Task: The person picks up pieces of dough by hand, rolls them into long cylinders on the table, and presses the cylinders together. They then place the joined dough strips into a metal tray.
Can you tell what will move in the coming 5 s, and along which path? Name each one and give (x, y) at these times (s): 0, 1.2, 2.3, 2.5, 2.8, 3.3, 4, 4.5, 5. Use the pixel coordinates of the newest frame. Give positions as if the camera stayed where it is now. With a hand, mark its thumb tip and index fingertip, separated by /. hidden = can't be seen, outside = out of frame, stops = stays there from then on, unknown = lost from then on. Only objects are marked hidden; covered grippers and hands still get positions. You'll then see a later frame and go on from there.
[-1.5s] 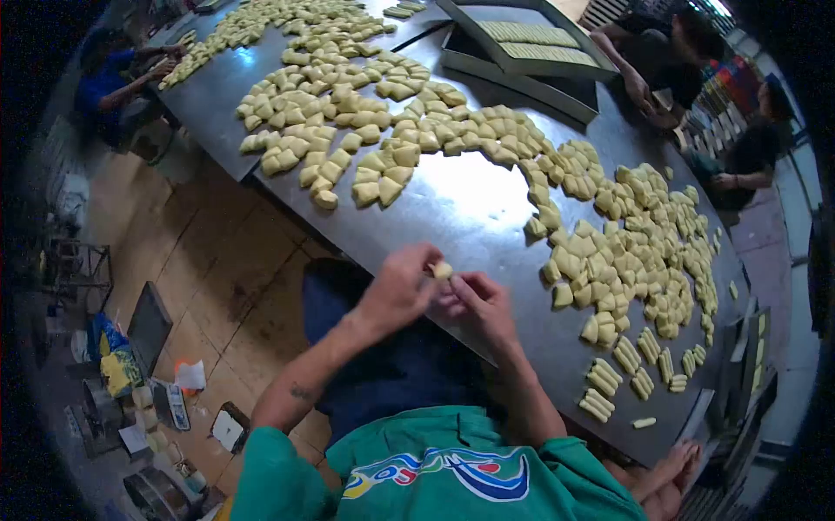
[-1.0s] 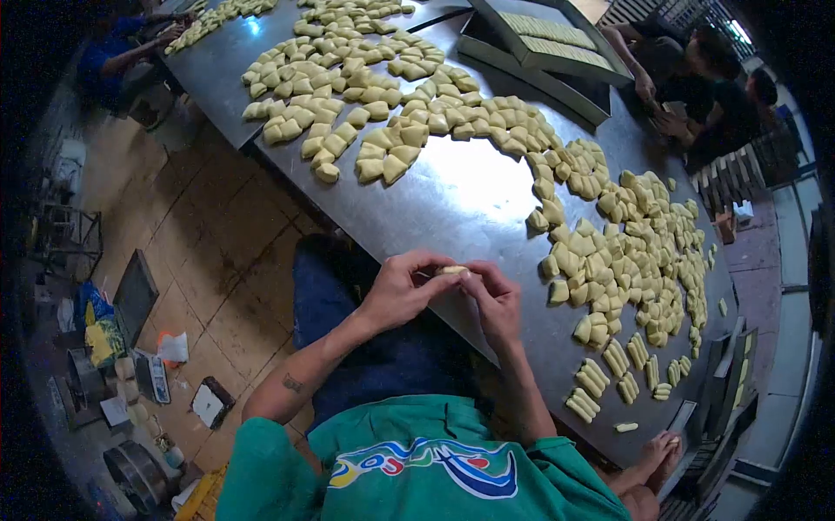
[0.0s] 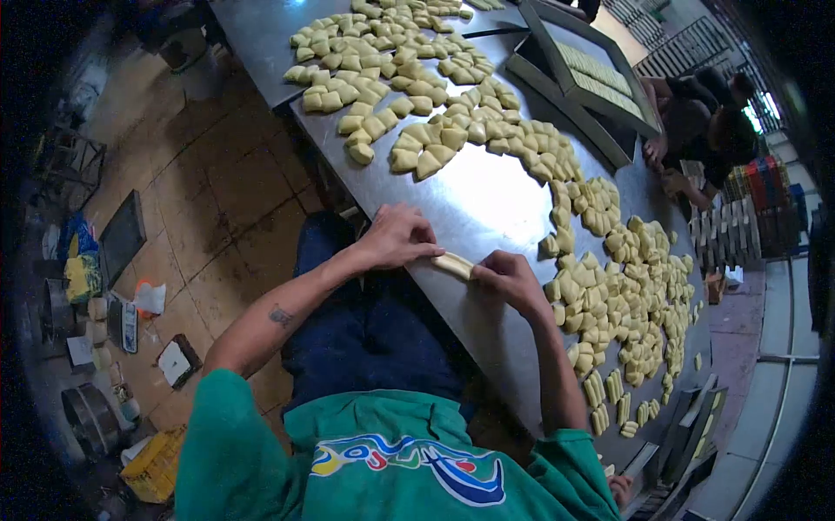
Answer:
pale yellow dough piece: (454, 266) (450, 265) (455, 265) (452, 265) (456, 265) (455, 257) (456, 256) (467, 255) (480, 244)
left hand: (442, 255)/(427, 243) (445, 257)/(424, 239) (448, 259)/(431, 237) (453, 259)/(429, 239) (449, 252)/(431, 234) (447, 250)/(428, 231) (454, 240)/(435, 225) (448, 256)/(450, 243) (384, 171)/(380, 152)
right hand: (468, 269)/(478, 275) (463, 256)/(497, 279) (465, 265)/(496, 279) (462, 264)/(497, 265) (464, 263)/(498, 275) (459, 254)/(506, 262) (474, 252)/(500, 267) (499, 272)/(503, 262) (499, 281)/(523, 254)

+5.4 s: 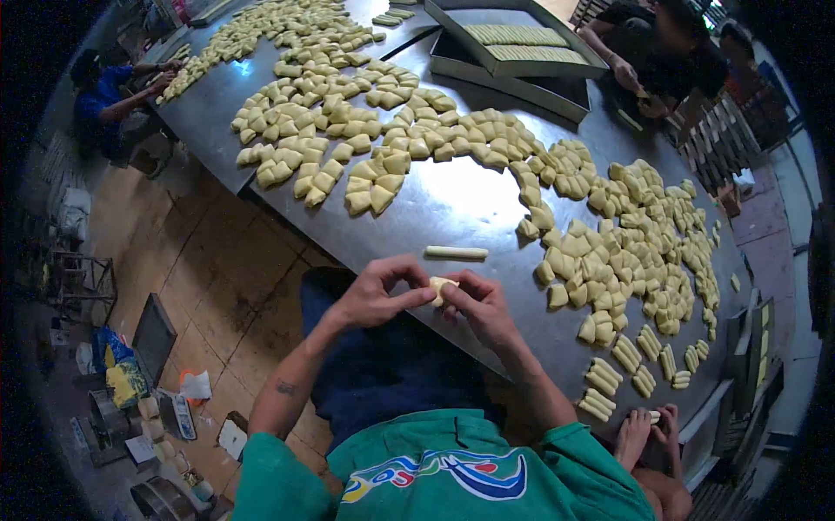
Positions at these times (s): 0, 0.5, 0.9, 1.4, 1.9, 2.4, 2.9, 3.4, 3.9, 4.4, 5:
left hand: (430, 296)/(427, 288) (441, 285)/(443, 278) (437, 298)/(441, 300) (434, 289)/(417, 283) (438, 298)/(416, 289) (432, 295)/(419, 278) (434, 298)/(415, 287) stops
right hand: (446, 294)/(437, 288) (448, 290)/(446, 283) (448, 294)/(452, 283) (468, 291)/(482, 294) (452, 300)/(488, 310) (455, 300)/(491, 308) (457, 298)/(493, 302) (457, 306)/(492, 292) (463, 306)/(492, 293) (462, 295)/(491, 292) (463, 302)/(496, 294)

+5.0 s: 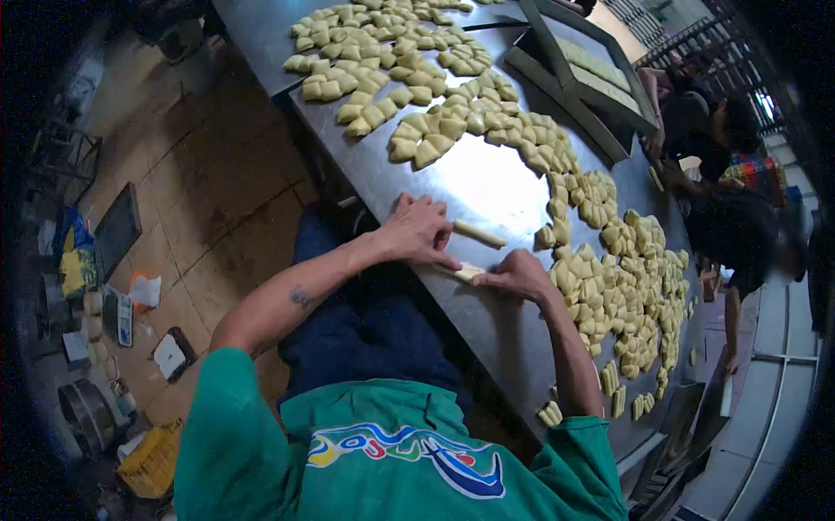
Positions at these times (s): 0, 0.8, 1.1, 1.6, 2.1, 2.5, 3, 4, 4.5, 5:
pale yellow dough piece: (467, 274) (459, 268) (455, 266) (462, 263) (462, 260) (486, 225) stops
pale yellow dough piece: (555, 276) (555, 276) (555, 276) (555, 276) (555, 276) (555, 276) (555, 276) (567, 272) (463, 256) (454, 256)
left hand: (455, 270)/(432, 248) (452, 261)/(430, 240) (454, 256)/(433, 235) (456, 249)/(439, 230) (444, 260)/(448, 243) (465, 222)/(469, 212) (463, 220)/(465, 211) (459, 231)/(466, 213) (456, 248)/(463, 244) (448, 260)/(451, 250)
right hand: (475, 282)/(501, 286) (470, 268)/(504, 277) (466, 262)/(505, 270) (480, 257)/(508, 275) (488, 270)/(497, 270) (515, 245)/(515, 233) (513, 246)/(509, 228) (552, 282)/(557, 278) (471, 271)/(476, 253) (473, 257)/(473, 245)

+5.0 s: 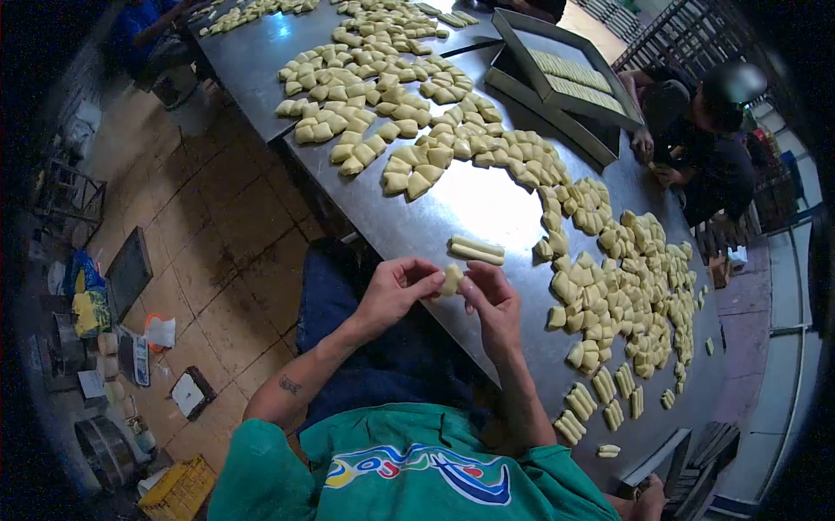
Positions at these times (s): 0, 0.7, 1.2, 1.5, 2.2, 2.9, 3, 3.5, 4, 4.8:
pale yellow dough piece: (450, 280) (467, 291) (460, 301) (459, 306) (448, 295) stops
left hand: (445, 284)/(448, 274) (447, 292)/(452, 274) (456, 297)/(456, 292) (459, 296)/(458, 294) (451, 295)/(427, 279) (437, 293)/(423, 276) (439, 289)/(423, 272) (444, 292)/(422, 271) stops
right hand: (467, 279)/(467, 267) (477, 292)/(472, 281) (469, 297)/(470, 283) (467, 297)/(465, 291) (458, 294)/(473, 304) (458, 296)/(493, 315) (459, 288)/(492, 311) (451, 294)/(482, 297) (463, 303)/(491, 304) (461, 294)/(493, 303)

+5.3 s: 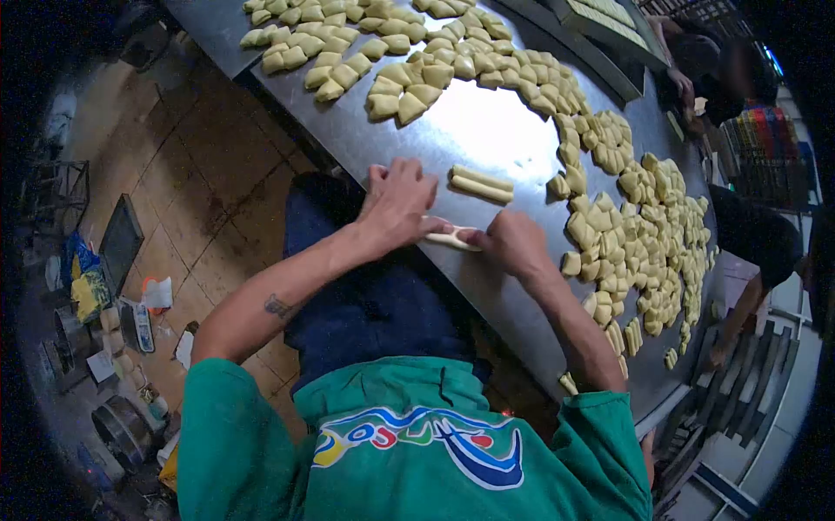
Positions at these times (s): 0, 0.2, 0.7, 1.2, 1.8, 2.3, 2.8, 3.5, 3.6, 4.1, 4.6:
pale yellow dough piece: (480, 189) (480, 189) (480, 189) (480, 189) (480, 189) (480, 189) (480, 189) (485, 180) (485, 180) (485, 182) (478, 222)
pale yellow dough piece: (483, 178) (483, 178) (483, 178) (483, 178) (483, 178) (483, 178) (483, 178) (489, 170) (488, 170) (487, 172) (482, 214)
pale yellow dough piece: (453, 237) (451, 236) (450, 234) (450, 226) (449, 225) (453, 222) (489, 194) (486, 191) (486, 191) (486, 191) (483, 234)
left hand: (450, 231)/(423, 209) (447, 227)/(417, 205) (439, 223)/(415, 200) (442, 214)/(413, 198) (441, 215)/(413, 197) (436, 202)/(421, 191) (456, 191)/(459, 182) (467, 163)/(470, 154) (464, 167)/(469, 157) (477, 200)/(485, 159) (471, 243)/(479, 215)
right hand: (461, 242)/(505, 248) (470, 239)/(499, 244) (465, 234)/(504, 247) (464, 219)/(503, 228) (468, 220)/(500, 226) (484, 214)/(505, 221) (526, 203)/(524, 193) (519, 182)/(518, 173) (520, 183)/(518, 174) (491, 201)/(511, 165) (498, 253)/(510, 229)

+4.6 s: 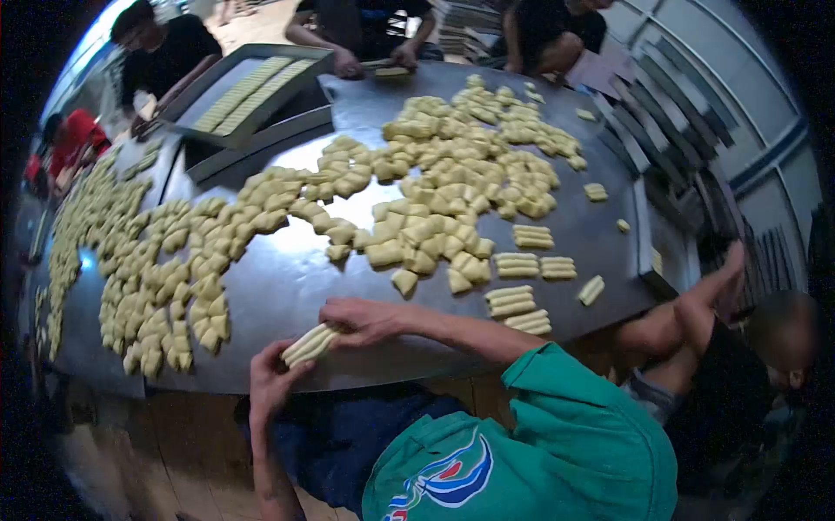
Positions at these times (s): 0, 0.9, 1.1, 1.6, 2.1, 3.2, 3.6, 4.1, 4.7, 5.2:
pale yellow dough piece: (311, 344) (572, 289) (566, 297) hidden hidden hidden hidden hidden hidden hidden
pale yellow dough piece: (305, 339) (568, 284) (566, 289) hidden hidden hidden hidden hidden hidden hidden
pale yellow dough piece: (314, 350) (573, 296) (564, 304) hidden hidden hidden hidden hidden hidden hidden
pale yellow dough piece: (324, 223) (324, 223) (324, 223) (324, 223) (321, 223) (277, 349) (302, 361) (327, 347) stops
left hand: (312, 365)/(301, 344) (327, 365)/(335, 357) (315, 369)/(323, 361) (326, 381)/(331, 372) (350, 422)/(351, 411) (253, 373)/(257, 362) (279, 375)/(284, 370) (309, 355)/(306, 351) (304, 358)/(290, 362) (313, 367)/(290, 362)
right hand: (336, 348)/(327, 325) (579, 276)/(579, 274) (579, 286)/(582, 292) (482, 266)/(486, 259) (322, 229)/(318, 220) (275, 351)/(269, 344) (283, 361)/(282, 354) (308, 346)/(316, 349) (319, 345)/(339, 339) (323, 355)/(347, 331)

